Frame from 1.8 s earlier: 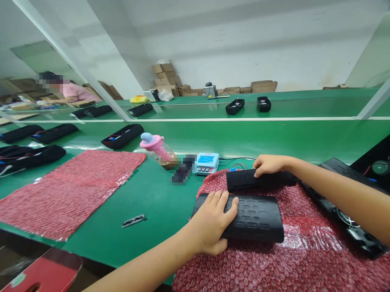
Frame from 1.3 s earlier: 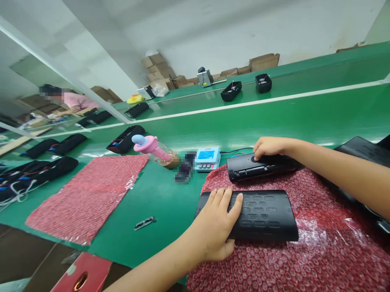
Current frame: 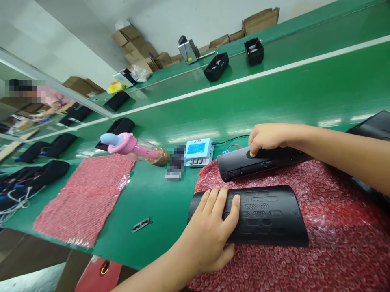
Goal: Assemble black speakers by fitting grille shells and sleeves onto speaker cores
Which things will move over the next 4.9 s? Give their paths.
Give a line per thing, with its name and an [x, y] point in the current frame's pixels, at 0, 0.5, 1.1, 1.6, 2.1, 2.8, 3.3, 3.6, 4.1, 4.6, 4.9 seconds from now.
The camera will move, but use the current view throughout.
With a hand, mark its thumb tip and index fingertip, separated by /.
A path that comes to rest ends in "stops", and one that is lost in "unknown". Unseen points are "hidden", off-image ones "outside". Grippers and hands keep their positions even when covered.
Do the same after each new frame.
black grille shell: [372, 129] [372, 129] [372, 129] [372, 129] [372, 129] [372, 129] [372, 129] outside outside [386, 104] [356, 115]
assembled black speaker: [248, 215] [248, 214] [248, 215] [249, 216] [249, 215] [249, 210] [245, 209] [239, 208] [238, 208] [239, 209] [242, 211]
left hand: [221, 241]/[240, 200] [222, 240]/[239, 200] [223, 238]/[240, 199] [225, 238]/[240, 201] [227, 237]/[240, 200] [230, 234]/[239, 194] [228, 229]/[239, 195] [228, 226]/[240, 195] [231, 227]/[239, 195] [231, 228]/[241, 194] [234, 234]/[241, 193]

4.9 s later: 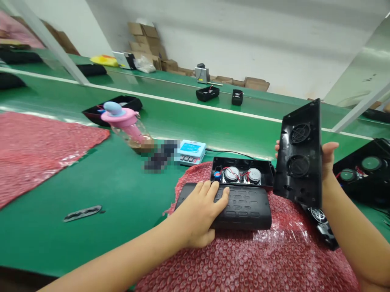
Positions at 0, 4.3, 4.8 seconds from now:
black speaker core with drivers: [243, 174] [233, 183] [231, 183]
black grille shell: [300, 154] [230, 168] [230, 169]
right hand: [330, 140]/[281, 140] [242, 184]/[234, 159] [240, 185]/[234, 159]

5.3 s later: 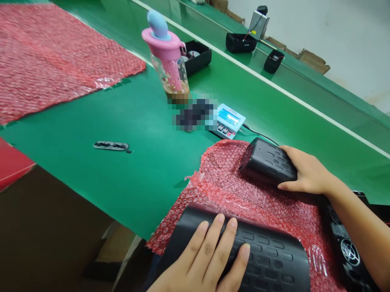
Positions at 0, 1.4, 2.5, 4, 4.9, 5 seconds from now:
black speaker core with drivers: [267, 176] [290, 188] hidden [276, 188] [278, 172] [281, 172]
black grille shell: [271, 161] [300, 173] [286, 166] [287, 170] [288, 157] [290, 159]
right hand: [277, 183]/[277, 151] outside [284, 187]/[295, 159] [283, 192]/[293, 163] [292, 182]/[298, 154] [292, 180]/[297, 153]

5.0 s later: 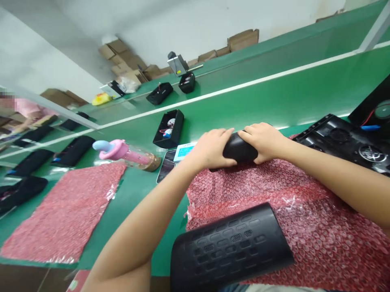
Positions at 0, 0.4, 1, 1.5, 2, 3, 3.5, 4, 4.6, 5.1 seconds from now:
black speaker core with drivers: [240, 159] [242, 153] [238, 146] [223, 144] [258, 131] [305, 66] [302, 62] [372, 3] [356, 10] [356, 11]
black grille shell: [239, 144] [241, 141] [236, 133] [248, 150] [289, 129] [278, 46] [272, 35] outside outside outside
left hand: [235, 164]/[233, 131] [236, 160]/[231, 134] [230, 156]/[223, 128] [220, 175]/[191, 134] [251, 167]/[220, 116] [290, 100]/[262, 64] [293, 104]/[253, 30] [333, 115]/outside [318, 114]/outside [314, 113]/outside
right hand: [255, 156]/[241, 135] [255, 155]/[241, 130] [257, 142]/[242, 117] [332, 116]/[253, 52] [345, 94]/[298, 57] [319, 40]/[326, 26] [313, 46]/[323, 18] [352, 51]/outside [341, 53]/outside [340, 49]/outside

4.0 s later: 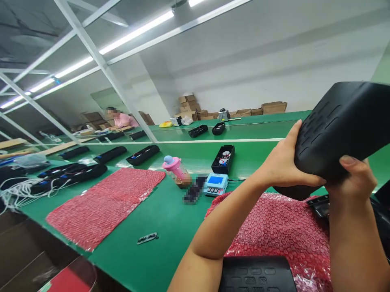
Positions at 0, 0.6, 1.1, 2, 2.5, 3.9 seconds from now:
black speaker core with drivers: [341, 144] [335, 144] [337, 144] [322, 150] [319, 150] [332, 145]
black grille shell: [318, 130] [313, 130] [313, 127] [301, 134] [299, 135] [305, 128]
left hand: [332, 184]/[301, 119] [325, 181]/[300, 120] [323, 180]/[298, 120] [312, 174]/[291, 124] [310, 170]/[292, 127] [312, 173]/[294, 124]
right hand: [337, 158]/[344, 135] [332, 157]/[338, 139] [331, 155]/[342, 133] [322, 151]/[333, 133] [323, 150]/[329, 135] [312, 162]/[335, 132]

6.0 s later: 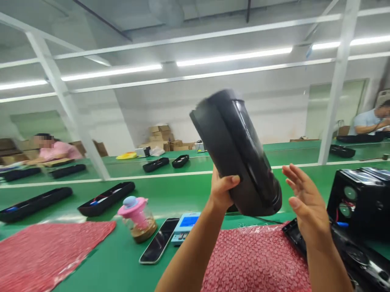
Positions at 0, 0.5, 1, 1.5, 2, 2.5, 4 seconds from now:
black speaker core with drivers: [232, 158] [276, 173] [283, 174] [278, 176] [284, 175] [289, 177] [248, 191]
black grille shell: [251, 148] [255, 158] [260, 160] [260, 162] [264, 163] [269, 165] [246, 183]
left hand: [239, 177]/[237, 150] [283, 199]/[257, 158] [287, 201]/[258, 155] [279, 197]/[256, 158] [283, 198]/[257, 157] [286, 200]/[259, 156] unknown
right hand: [289, 196]/[291, 167] [279, 196]/[286, 163] [283, 198]/[289, 165] [276, 188]/[280, 168] [283, 182]/[284, 169] [292, 181]/[286, 168] [313, 168]/[307, 168]

